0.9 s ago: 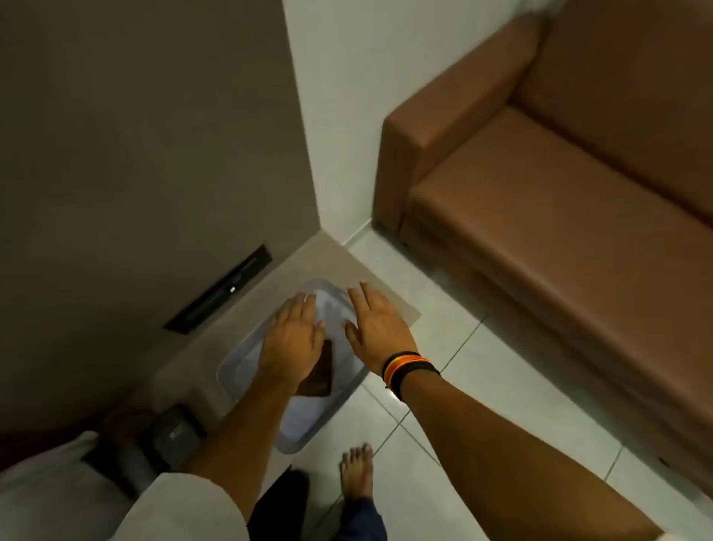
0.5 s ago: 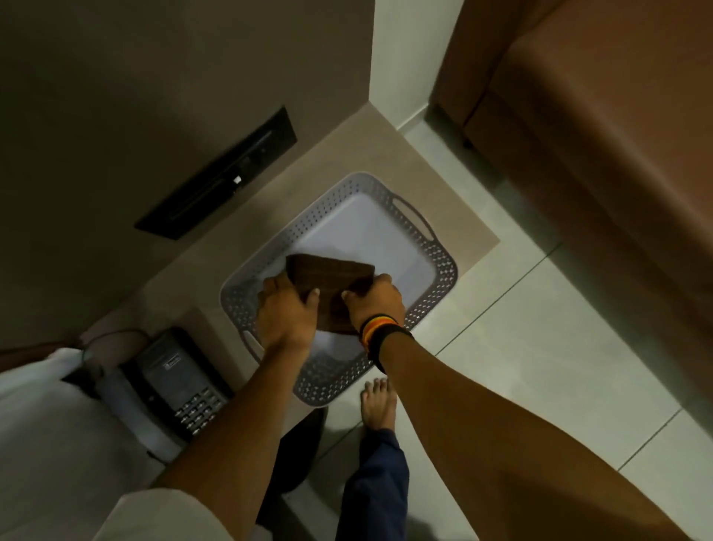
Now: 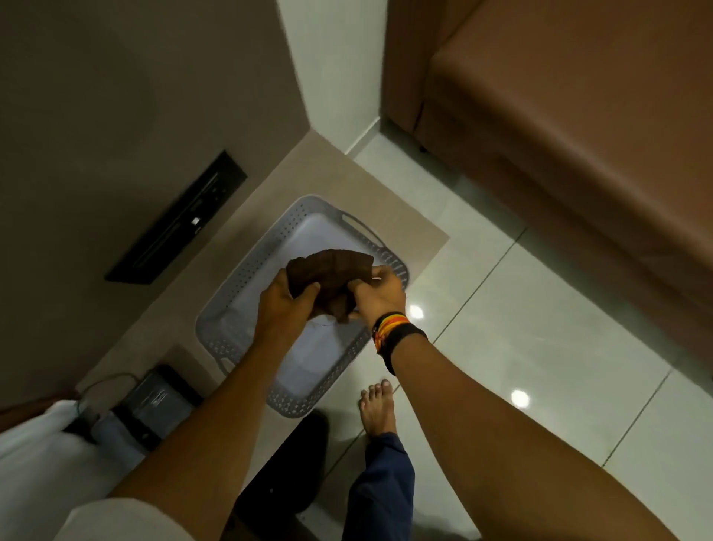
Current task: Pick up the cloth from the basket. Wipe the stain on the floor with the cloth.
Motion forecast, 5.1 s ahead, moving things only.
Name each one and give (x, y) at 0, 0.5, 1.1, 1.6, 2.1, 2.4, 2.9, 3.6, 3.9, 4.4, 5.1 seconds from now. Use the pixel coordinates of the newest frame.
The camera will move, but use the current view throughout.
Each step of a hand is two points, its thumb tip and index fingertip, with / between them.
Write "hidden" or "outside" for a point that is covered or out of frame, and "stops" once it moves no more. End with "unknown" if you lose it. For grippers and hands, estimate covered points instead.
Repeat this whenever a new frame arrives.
folded dark brown cloth: (331, 281) (616, 392) (617, 505) (591, 480) (583, 467) (619, 447) (651, 447) (604, 441) (622, 424) (590, 415) (558, 415)
left hand: (315, 287)/(302, 270) (596, 357)/(564, 334) (613, 500)/(595, 482) (582, 420)/(586, 394) (558, 447)/(579, 388) (555, 446)/(577, 388) (558, 447)/(577, 388) (555, 444)/(579, 388) (554, 443)/(579, 387) (515, 426)/(534, 365) (508, 418)/(533, 364)
right hand: (354, 286)/(360, 280) (619, 393)/(619, 377) (644, 522)/(645, 510) (592, 468)/(614, 482) (566, 452)/(585, 443) (609, 433)/(635, 436) (644, 433)/(671, 438) (588, 432)/(607, 418) (609, 410)/(632, 405) (580, 401)/(606, 400) (558, 402)/(575, 404)

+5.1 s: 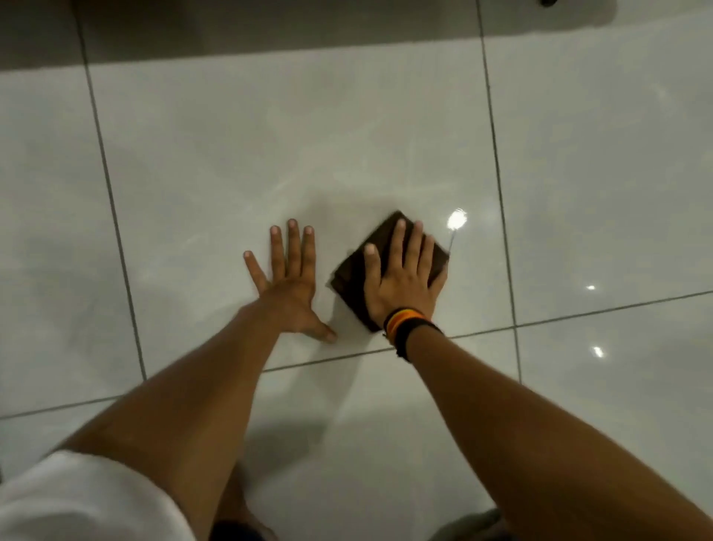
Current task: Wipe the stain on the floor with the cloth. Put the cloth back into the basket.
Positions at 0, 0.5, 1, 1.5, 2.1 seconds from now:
folded dark brown cloth: (390, 270) (401, 314) (321, 432) hidden hidden
left hand: (339, 339)/(304, 229) (387, 316)/(361, 309) (237, 425)/(233, 412) unknown
right hand: (374, 251)/(405, 225) (417, 314)/(423, 316) (387, 419)/(382, 379) unknown

